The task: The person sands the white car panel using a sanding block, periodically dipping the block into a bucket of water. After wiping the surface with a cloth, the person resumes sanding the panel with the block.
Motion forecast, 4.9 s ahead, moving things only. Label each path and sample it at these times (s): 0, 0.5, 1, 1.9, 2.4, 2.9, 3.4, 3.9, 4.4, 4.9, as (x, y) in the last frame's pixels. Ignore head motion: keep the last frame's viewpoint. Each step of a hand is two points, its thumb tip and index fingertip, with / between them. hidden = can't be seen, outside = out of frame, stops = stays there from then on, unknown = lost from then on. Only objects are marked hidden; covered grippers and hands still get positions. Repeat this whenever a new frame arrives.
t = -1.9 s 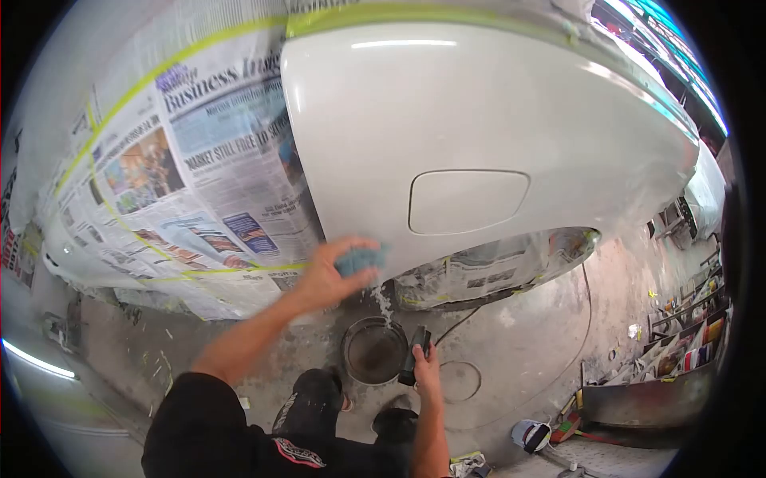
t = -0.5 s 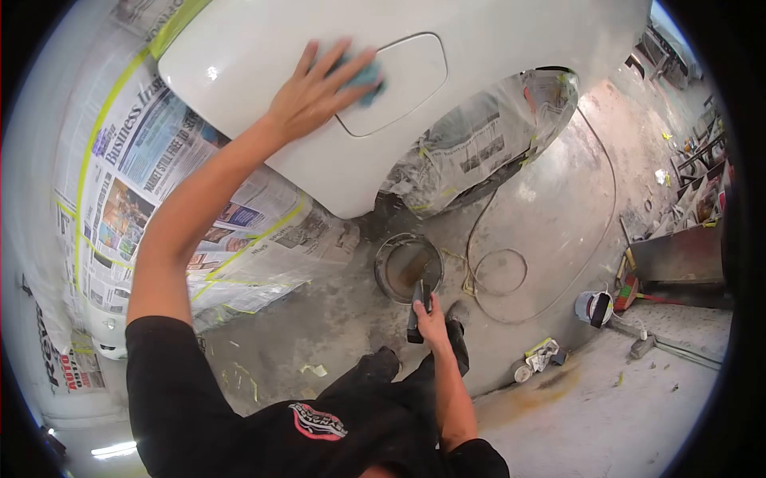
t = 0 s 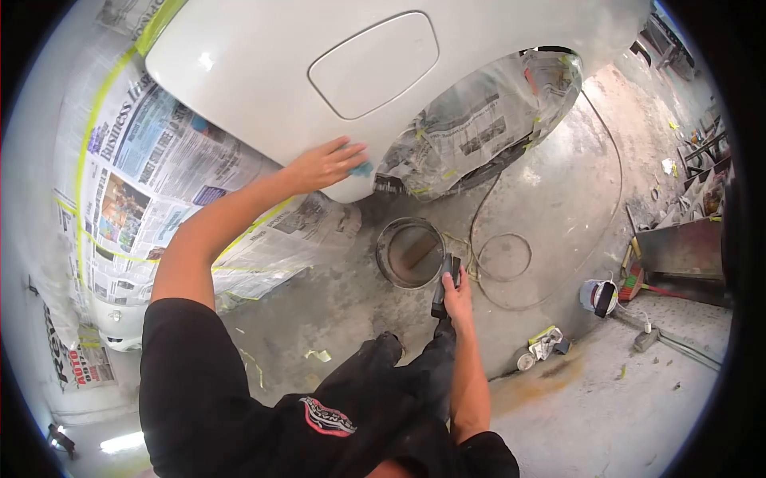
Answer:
teal cloth: (360, 167) (208, 25) (191, 16) (188, 8) stops
black sanding block: (446, 284) (371, 150) (284, 51) outside (259, 70) (326, 5) outside (271, 25) (268, 48) (302, 28)
left hand: (340, 173)/(356, 161) (185, 59)/(194, 39) (182, 37)/(182, 16) (191, 24)/(187, 6) (189, 24)/(189, 5) (190, 25)/(187, 9) (186, 24)/(184, 8) stops
right hand: (445, 274)/(459, 264) (363, 159)/(389, 124) (265, 57)/(300, 23) outside (244, 92)/(267, 50) (297, 20)/outside (283, 20)/outside (256, 44)/(296, 6) (263, 50)/(311, 17) (281, 38)/(349, 17)

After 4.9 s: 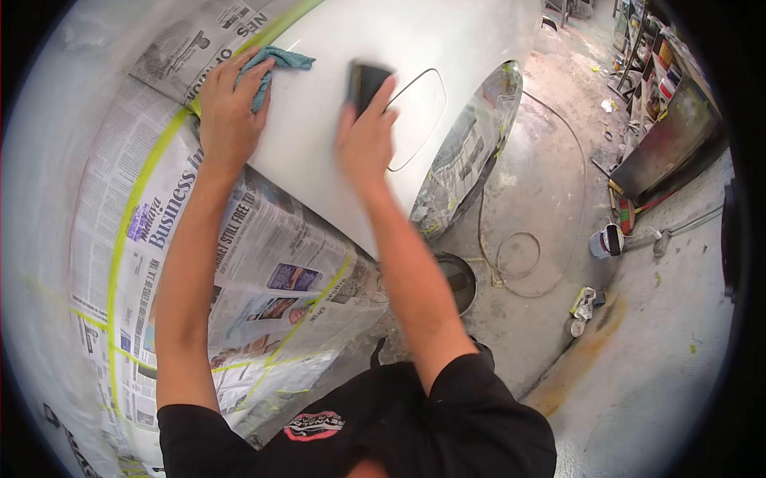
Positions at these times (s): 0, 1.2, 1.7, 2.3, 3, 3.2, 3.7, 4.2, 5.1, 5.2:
black sanding block: (367, 92) (363, 96) (406, 61) (434, 51) (358, 113) (358, 122) (346, 142) (372, 102) (405, 59) (418, 49)
right hand: (350, 102)/(405, 80) (350, 106)/(400, 77) (383, 78)/(432, 56) (407, 66)/(450, 46) (337, 134)/(386, 97) (333, 145)/(386, 111) (333, 146)/(381, 113) (359, 111)/(409, 78) (380, 76)/(427, 57) (387, 63)/(436, 50)

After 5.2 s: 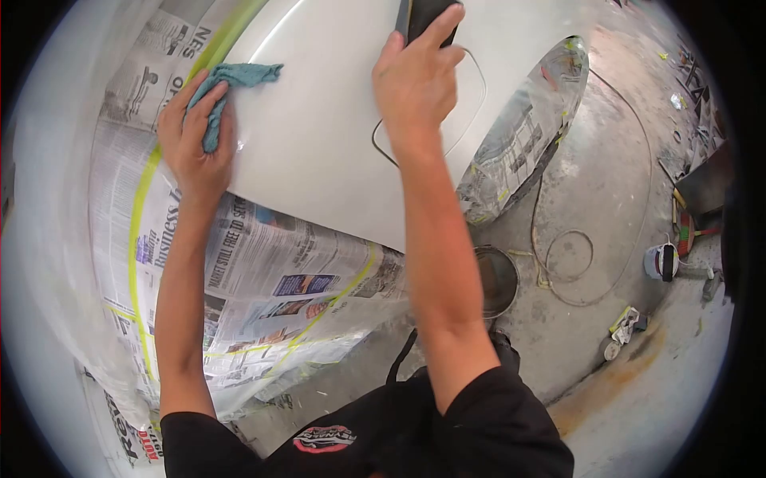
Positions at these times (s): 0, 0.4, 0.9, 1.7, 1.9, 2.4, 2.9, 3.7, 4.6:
teal cloth: (231, 82) (231, 83) (227, 84) (228, 81) (229, 82) (221, 84) (216, 85) stops
black sanding block: (427, 24) (436, 20) (396, 54) (399, 67) (472, 13) (403, 2) outside outside (418, 0)
left hand: (221, 108)/(223, 83) (221, 108)/(223, 83) (224, 109)/(223, 84) (222, 107)/(221, 83) (221, 107)/(220, 82) (219, 111)/(214, 83) (214, 111)/(210, 82) stops
right hand: (386, 48)/(456, 25) (392, 49)/(462, 23) (371, 75)/(441, 44) (385, 73)/(458, 46) (433, 32)/(499, 19) (363, 37)/(426, 1) (371, 28)/outside (363, 3)/outside (360, 49)/(431, 12)

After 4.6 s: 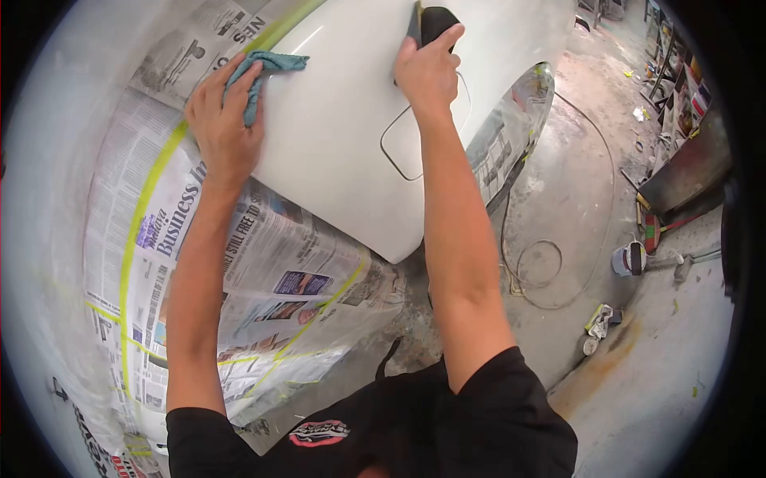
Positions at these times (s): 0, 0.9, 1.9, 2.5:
teal cloth: (263, 68) (263, 69) (277, 73) (450, 54)
black sanding block: (433, 31) (440, 26) (453, 8) (454, 3)
left hand: (255, 95)/(261, 65) (256, 97)/(261, 65) (277, 103)/(271, 77) (459, 73)/(451, 56)
right hand: (383, 64)/(441, 41) (407, 44)/(466, 33) (433, 8)/outside (451, 18)/outside

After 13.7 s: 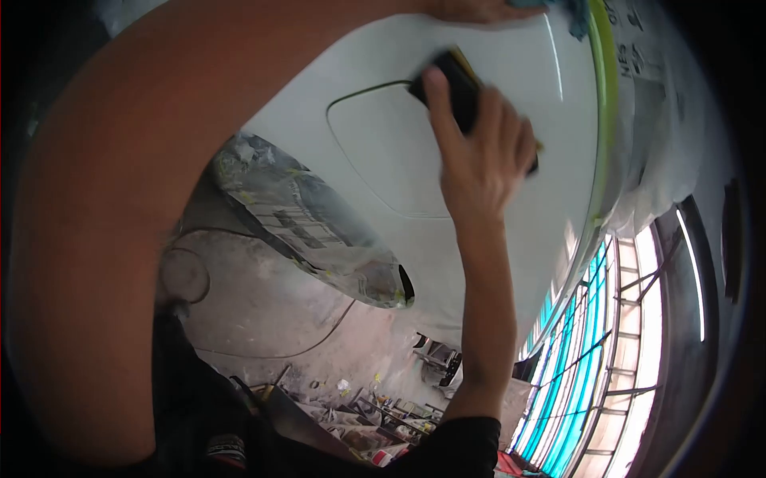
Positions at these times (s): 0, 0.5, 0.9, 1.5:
teal cloth: (567, 12) (559, 6) outside outside
black sanding block: (467, 105) (489, 208) (510, 187) (545, 181)
left hand: (537, 8)/outside (537, 7)/outside (531, 2)/outside outside
right hand: (454, 121)/(437, 78) (484, 194)/(485, 168) (502, 203)/(503, 178) (536, 168)/(541, 132)

